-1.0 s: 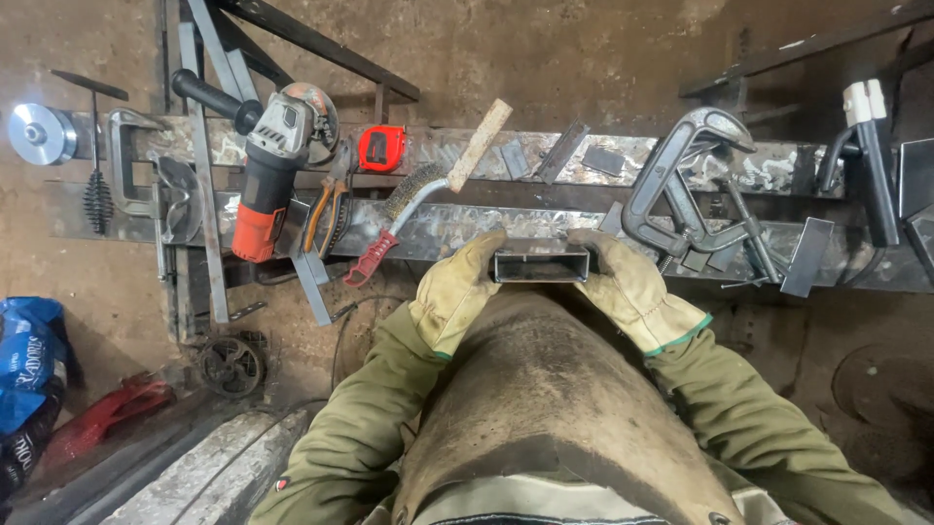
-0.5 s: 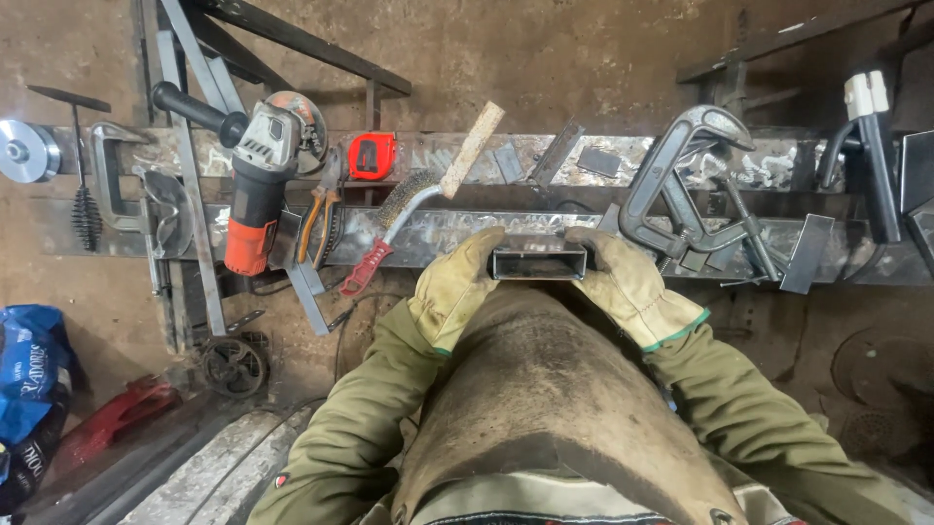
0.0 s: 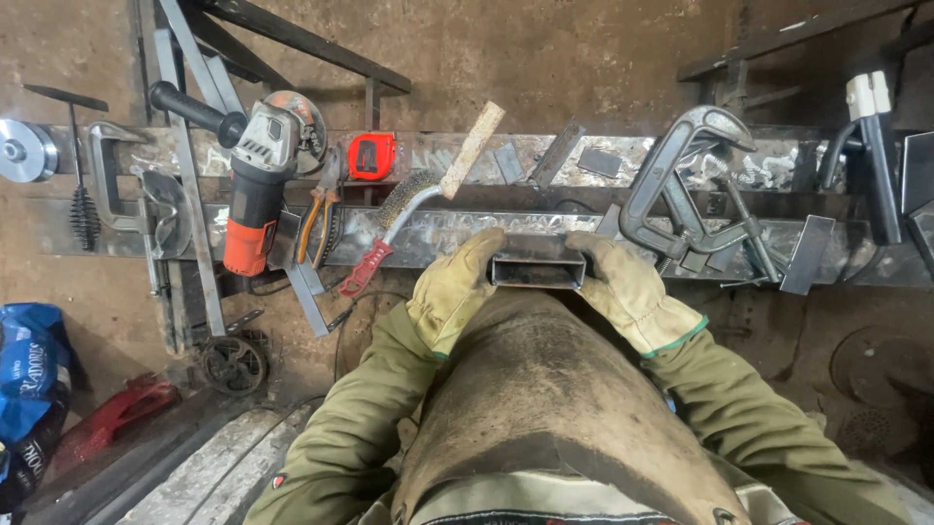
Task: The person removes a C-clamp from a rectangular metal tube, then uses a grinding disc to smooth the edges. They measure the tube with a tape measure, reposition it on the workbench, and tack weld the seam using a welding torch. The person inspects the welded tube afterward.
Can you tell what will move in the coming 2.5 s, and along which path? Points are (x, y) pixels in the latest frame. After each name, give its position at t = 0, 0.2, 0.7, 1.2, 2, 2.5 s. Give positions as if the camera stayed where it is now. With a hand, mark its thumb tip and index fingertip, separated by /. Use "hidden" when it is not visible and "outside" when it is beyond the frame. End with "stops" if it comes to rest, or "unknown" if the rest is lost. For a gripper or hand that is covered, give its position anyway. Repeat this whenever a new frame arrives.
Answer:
short rectangular steel tube: (537, 262) (536, 264) (536, 268) (538, 266) (516, 268) (519, 255)
left hand: (490, 283)/(498, 238) (469, 287)/(483, 243) (476, 256)/(482, 274) (496, 283)/(488, 229) (495, 299)/(493, 291) (505, 295)/(508, 282)
right hand: (560, 280)/(568, 243) (566, 281)/(570, 246) (569, 286)/(570, 251) (571, 279)/(571, 242) (549, 251)/(543, 222) (550, 297)/(543, 298)

